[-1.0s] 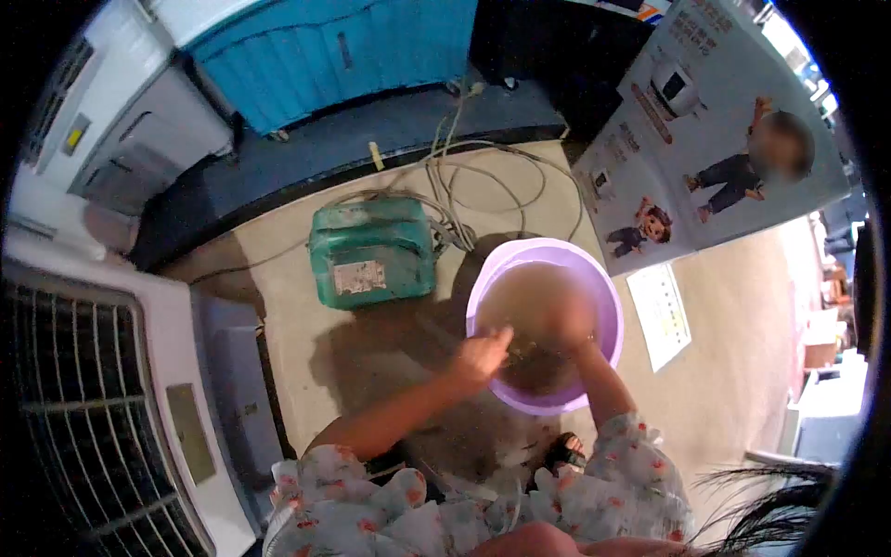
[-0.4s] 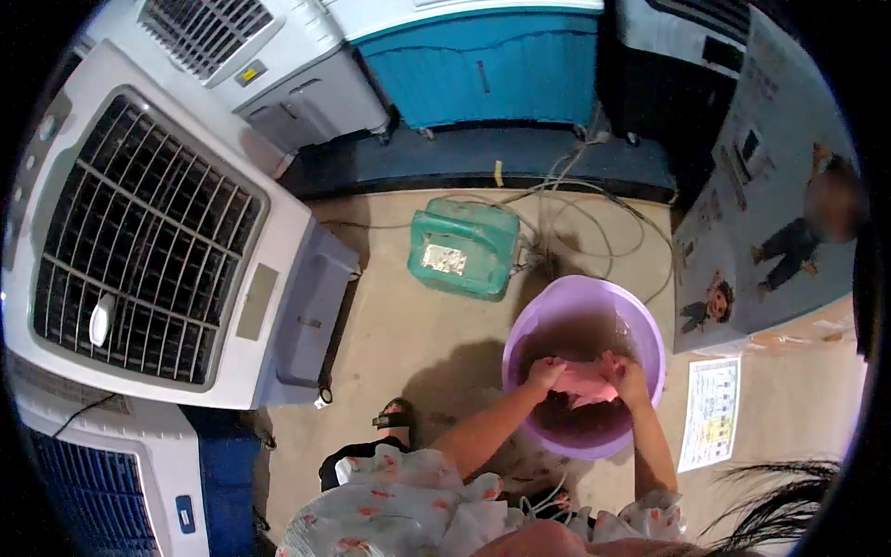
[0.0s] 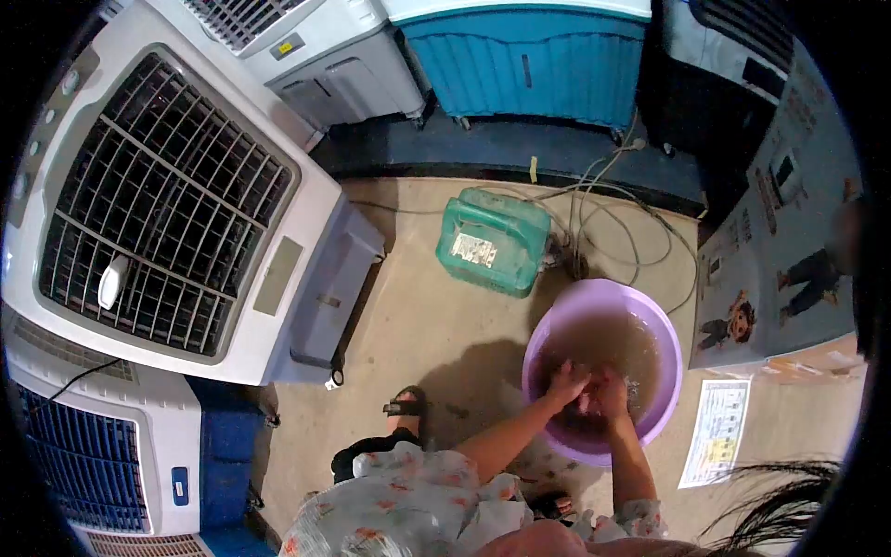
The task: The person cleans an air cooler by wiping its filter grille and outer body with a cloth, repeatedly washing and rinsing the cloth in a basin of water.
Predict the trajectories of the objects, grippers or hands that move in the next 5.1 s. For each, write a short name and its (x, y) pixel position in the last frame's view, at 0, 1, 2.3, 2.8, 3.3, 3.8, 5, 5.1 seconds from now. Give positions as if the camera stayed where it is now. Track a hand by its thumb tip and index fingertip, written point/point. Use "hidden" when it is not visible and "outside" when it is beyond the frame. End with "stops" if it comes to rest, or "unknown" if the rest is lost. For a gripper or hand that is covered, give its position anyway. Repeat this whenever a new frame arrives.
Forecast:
pink cloth: (589, 395) (600, 385) (611, 373) (596, 374) (614, 381) (641, 357) (623, 361) (625, 362)
left hand: (584, 376)/(583, 363) (597, 376)/(588, 372) (587, 357)/(588, 356) (581, 355)/(578, 347) (607, 350)/(621, 357) (626, 352)/(645, 356) (637, 387)/(636, 387) (631, 387)/(628, 385)
right hand: (590, 386)/(595, 371) (606, 386)/(609, 378) (623, 384)/(629, 365) (618, 391)/(625, 373) (606, 400)/(620, 370) (645, 354)/(641, 342) (618, 354)/(625, 351) (614, 354)/(622, 347)

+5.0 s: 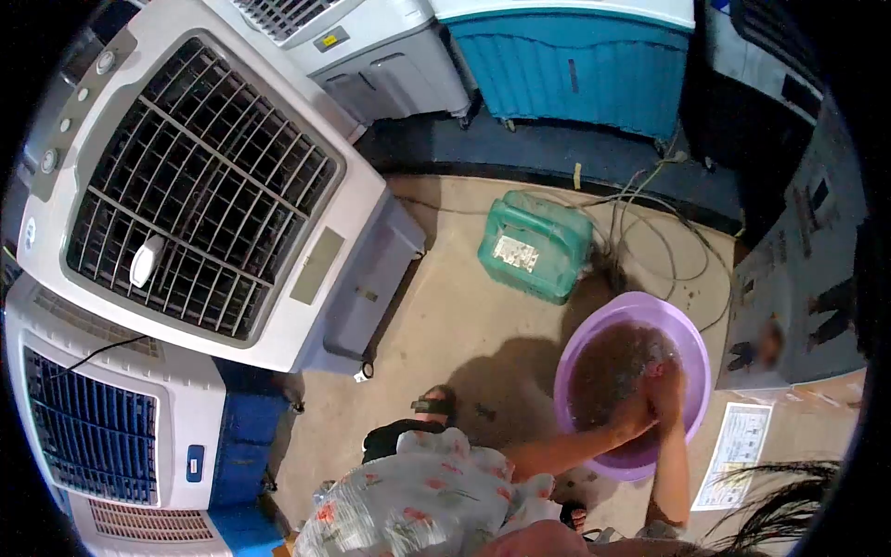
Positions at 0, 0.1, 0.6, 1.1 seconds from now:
pink cloth: (654, 376) (656, 377) (678, 384) hidden
left hand: (666, 404)/(664, 404) (660, 403)/(656, 402) (670, 376)/(680, 388) (661, 387)/(664, 387)
right hand: (650, 369)/(656, 366) (646, 368)/(655, 362) (679, 367)/(672, 351) (645, 368)/(649, 360)

